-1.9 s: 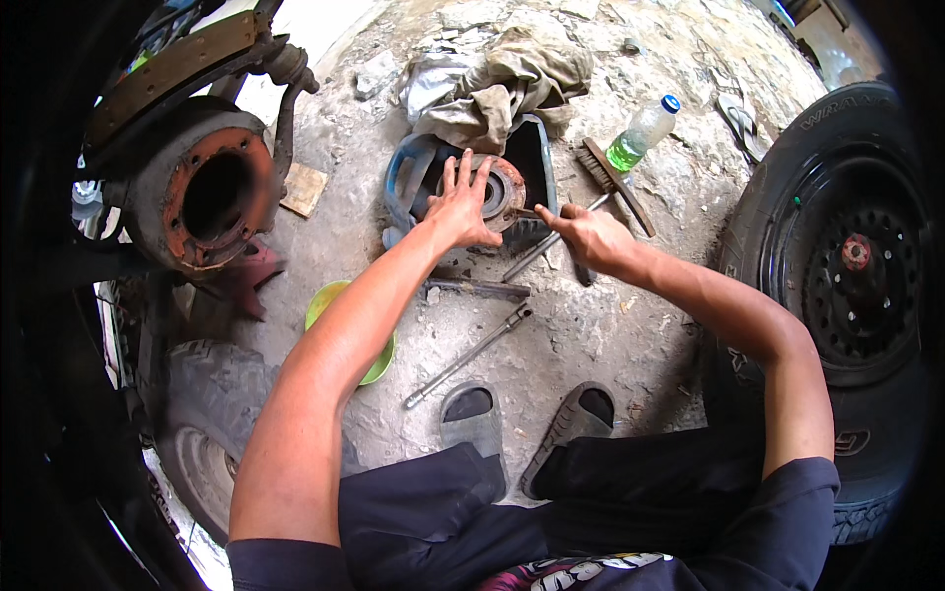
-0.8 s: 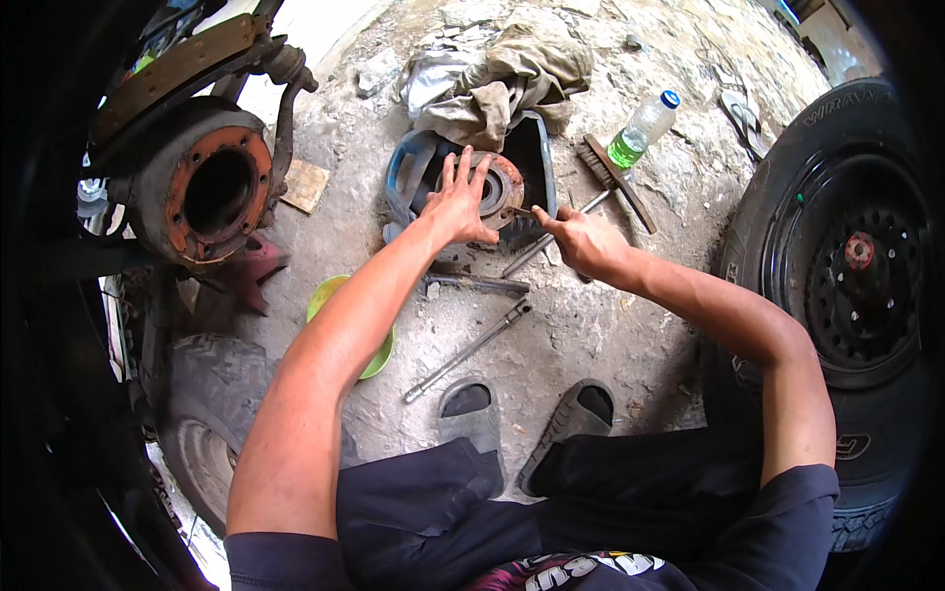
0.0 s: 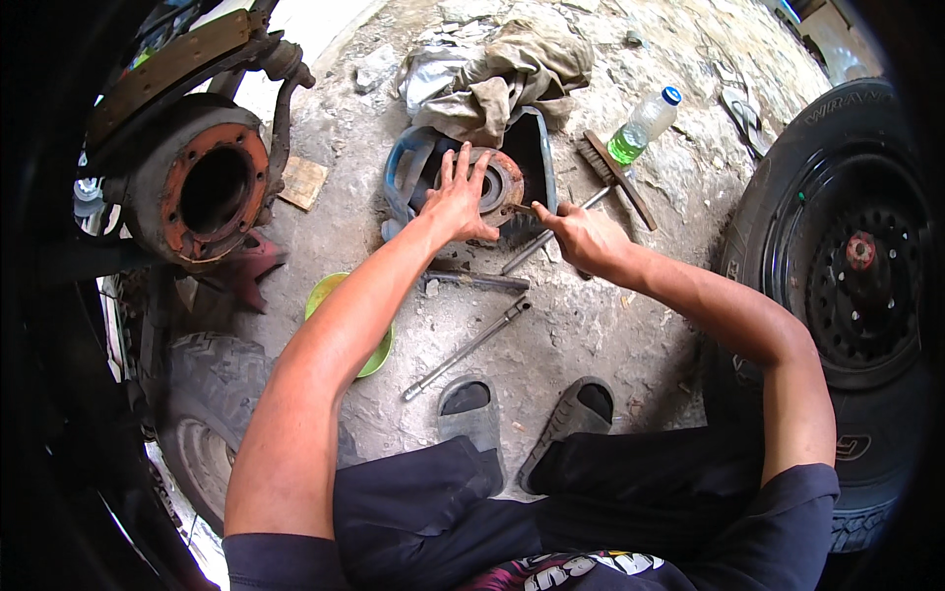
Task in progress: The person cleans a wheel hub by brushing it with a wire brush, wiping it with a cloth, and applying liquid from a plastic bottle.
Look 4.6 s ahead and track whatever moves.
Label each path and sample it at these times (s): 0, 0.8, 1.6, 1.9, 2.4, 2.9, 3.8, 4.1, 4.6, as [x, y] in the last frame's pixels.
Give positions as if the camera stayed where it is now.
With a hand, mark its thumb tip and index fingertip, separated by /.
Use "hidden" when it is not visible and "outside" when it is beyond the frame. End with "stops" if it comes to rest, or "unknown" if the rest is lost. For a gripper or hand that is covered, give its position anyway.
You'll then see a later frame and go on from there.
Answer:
thin metal scraper: [529, 210] [526, 209] [526, 207] [528, 199] [528, 196] [530, 186] [525, 214] [530, 201] [537, 179]
right hand: [567, 225]/[537, 199] [565, 229]/[536, 202] [561, 226]/[538, 200] [563, 217]/[539, 192] [563, 215]/[545, 188] [563, 209]/[542, 182] [566, 229]/[540, 204] [572, 221]/[543, 195] [562, 194]/[550, 169]

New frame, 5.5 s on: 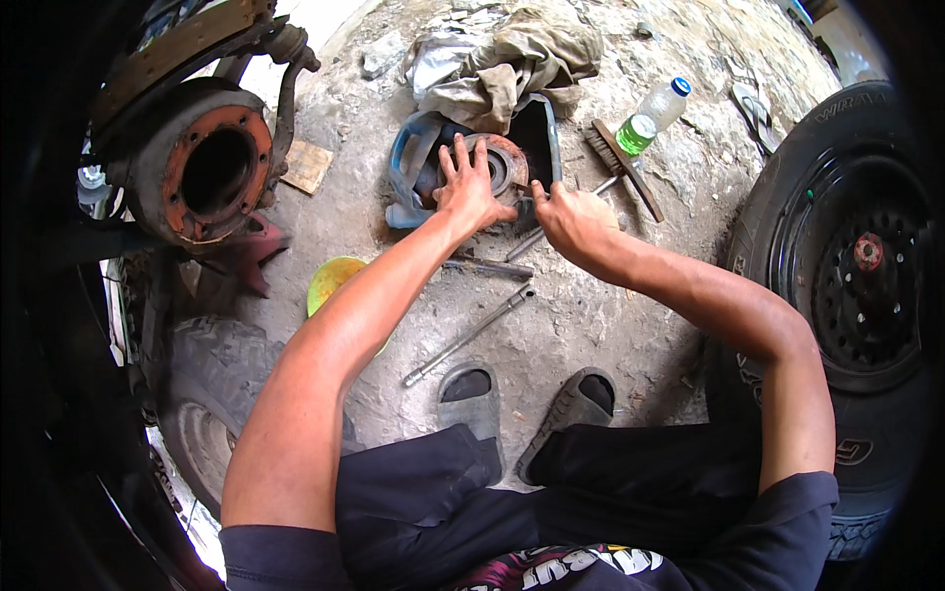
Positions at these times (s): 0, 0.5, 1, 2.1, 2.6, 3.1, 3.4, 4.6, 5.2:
thin metal scraper: [529, 189] [534, 177] [533, 168] [536, 163] [529, 161] [527, 154] [529, 169] [519, 156] [524, 160]
left hand: [513, 218]/[478, 139] [508, 215]/[477, 135] [491, 221]/[485, 139] [484, 226]/[488, 139] stops
right hand: [546, 204]/[545, 185] [560, 192]/[549, 169] [559, 187]/[551, 169] [557, 177]/[559, 175] [555, 181]/[553, 172] [541, 166]/[542, 162] [546, 183]/[549, 173] [535, 173]/[540, 150] [535, 181]/[544, 176]

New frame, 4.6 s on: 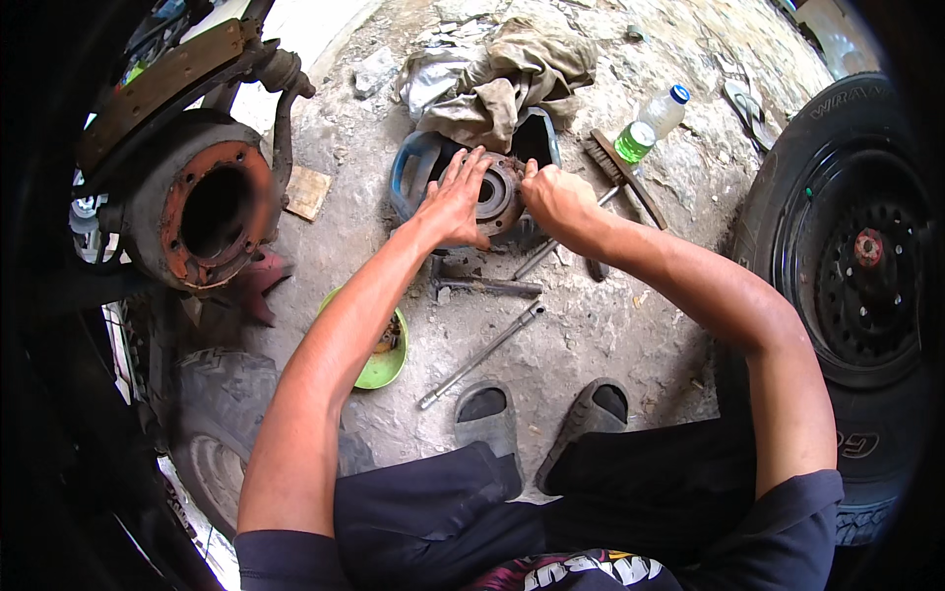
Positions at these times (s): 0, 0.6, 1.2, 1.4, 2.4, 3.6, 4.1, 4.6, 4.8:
thin metal scraper: [520, 174] [524, 179] [532, 193] [523, 170] [526, 197] [522, 187] [530, 187] [530, 184] [527, 177]
right hand: [537, 191]/[540, 167] [537, 199]/[546, 193] [551, 216]/[550, 183] [543, 193]/[541, 163] [539, 209]/[541, 215] [529, 197]/[534, 208] [536, 199]/[535, 194] [537, 198]/[533, 188] [529, 185]/[527, 179]

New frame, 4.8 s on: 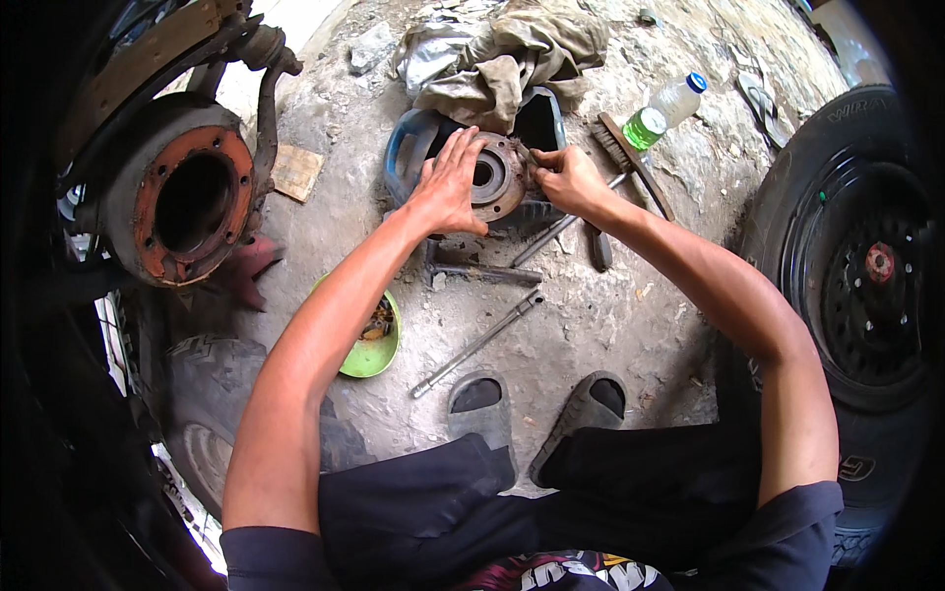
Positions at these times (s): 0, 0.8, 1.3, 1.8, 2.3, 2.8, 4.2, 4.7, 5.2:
thin metal scraper: [532, 160] [526, 161] [530, 158] [580, 219] [638, 258] stops
clear plastic bottle with blue cap: [663, 112] [663, 112] [663, 112] [663, 112] [663, 112] [650, 100] [612, 128] [603, 151] [614, 134]
right hand: [533, 168]/[531, 161] [535, 176]/[535, 177] [538, 171]/[536, 173] [583, 234]/[581, 232] [649, 148]/[692, 131] [625, 101]/[660, 69] [561, 129]/[552, 114] [558, 157]/[537, 139] [590, 132]/[605, 79]

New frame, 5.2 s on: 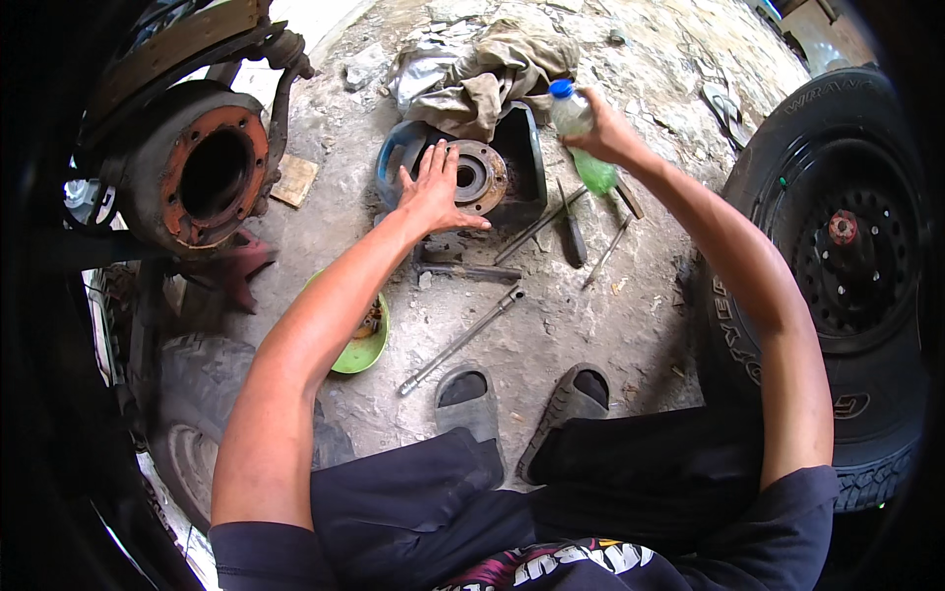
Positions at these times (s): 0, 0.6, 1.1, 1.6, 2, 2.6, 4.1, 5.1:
clear plastic bottle with blue cap: [580, 136] [612, 99] stops
wooden-handled wire brush: [626, 197] [626, 197] [602, 162] [562, 129] [517, 171] [503, 149] [499, 144] [514, 161]
right hand: [561, 139]/[573, 92] [592, 95]/[627, 78] [593, 184]/[606, 174] [566, 174]/[573, 139] [542, 231]/[532, 180] [531, 210]/[517, 165] [517, 204]/[510, 156] [532, 229]/[527, 181]

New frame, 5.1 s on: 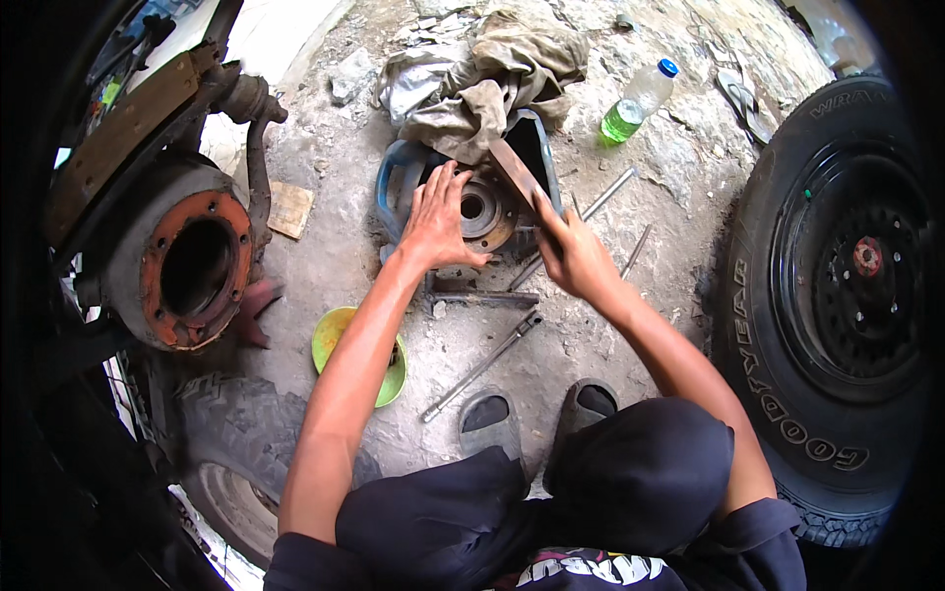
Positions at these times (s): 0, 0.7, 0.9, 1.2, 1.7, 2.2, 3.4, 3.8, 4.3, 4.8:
wooden-handled wire brush: [533, 194] [542, 211] [539, 195] [530, 191] [513, 180] [517, 185] [562, 199] [494, 174] [497, 171] [513, 178]
left hand: [482, 256]/[468, 168] [488, 256]/[475, 168] [484, 253]/[467, 168] [483, 253]/[476, 168] [482, 256]/[475, 170] [484, 256]/[473, 170] [448, 151]/[446, 170] [447, 161]/[444, 156] [447, 159]/[445, 144] [444, 164]/[441, 149]
right hand: [553, 254]/[546, 205] [553, 264]/[549, 214] [556, 243]/[548, 195] [551, 243]/[543, 194] [534, 234]/[523, 185] [540, 243]/[531, 193] [564, 233]/[573, 195] [517, 210]/[502, 163] [519, 214]/[508, 166] [521, 225]/[525, 175]

